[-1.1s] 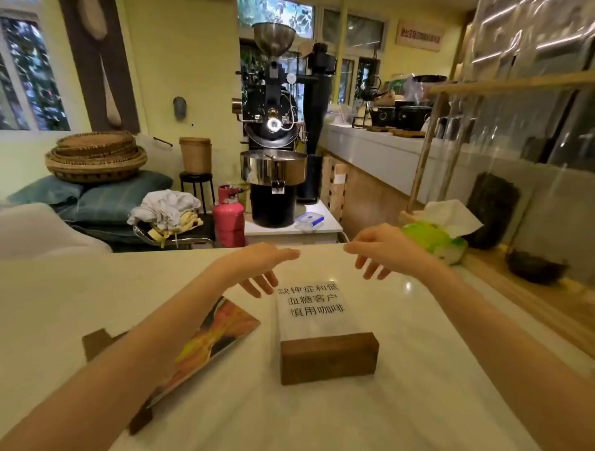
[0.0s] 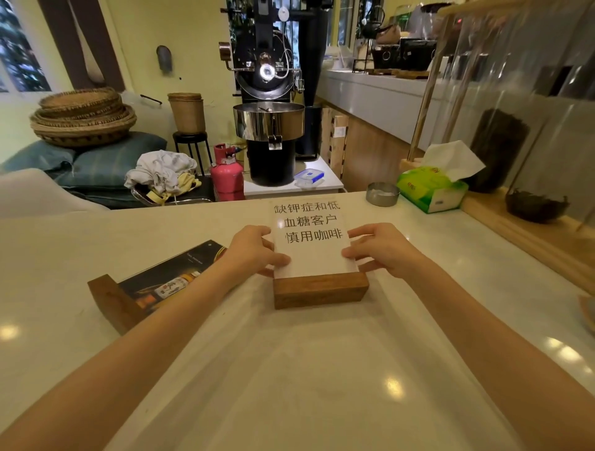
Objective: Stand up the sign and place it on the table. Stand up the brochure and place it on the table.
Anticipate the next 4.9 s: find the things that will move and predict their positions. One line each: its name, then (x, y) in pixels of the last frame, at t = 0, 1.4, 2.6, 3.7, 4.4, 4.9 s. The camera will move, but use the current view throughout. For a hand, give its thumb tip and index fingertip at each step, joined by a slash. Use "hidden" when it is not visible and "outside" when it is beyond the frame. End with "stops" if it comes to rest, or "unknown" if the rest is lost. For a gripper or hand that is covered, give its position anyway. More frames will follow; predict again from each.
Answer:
white text sign with wooden base: (314, 249) (320, 236) (318, 234) (318, 234) (318, 234) (329, 233)
whisky brochure with wooden base: (160, 286) (160, 286) (158, 293) (156, 241) (167, 243) (172, 242)
left hand: (291, 261)/(274, 229) (283, 253)/(274, 234) (165, 271)/(166, 269) (161, 248)/(156, 242) (171, 261)/(154, 234) (174, 258)/(149, 230)
right hand: (338, 253)/(343, 236) (357, 238)/(372, 240) (190, 306)/(199, 303) (217, 259)/(218, 252) (256, 276)/(254, 264) (347, 257)/(360, 239)

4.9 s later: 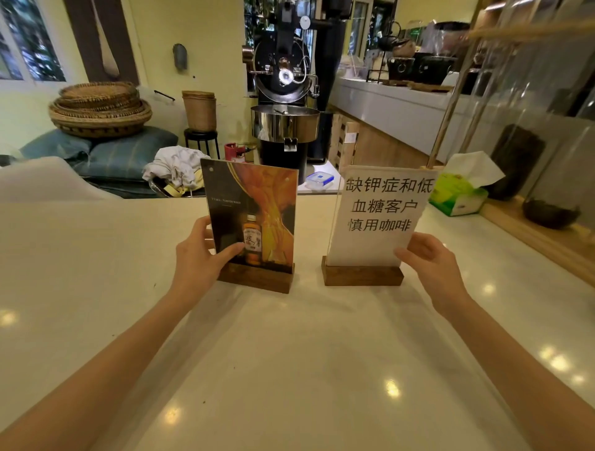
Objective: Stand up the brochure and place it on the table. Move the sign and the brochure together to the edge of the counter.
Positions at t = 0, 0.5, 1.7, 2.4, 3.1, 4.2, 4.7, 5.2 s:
white text sign with wooden base: (377, 226) (377, 228) (548, 230) (592, 235) (591, 235) (594, 236) (591, 237) (593, 243)
whisky brochure with wooden base: (254, 224) (266, 221) (466, 200) (513, 196) (526, 195) stops
left hand: (242, 241)/(218, 215) (257, 237)/(235, 209) (449, 211)/(433, 188) (493, 208)/(486, 185) (509, 208)/(500, 187) (532, 250)/(542, 241) (529, 250)/(541, 247) (505, 238)/(500, 224)
right hand: (395, 247)/(405, 232) (399, 252)/(396, 225) (571, 255)/(578, 239) outside outside outside outside (573, 152)/(577, 159)

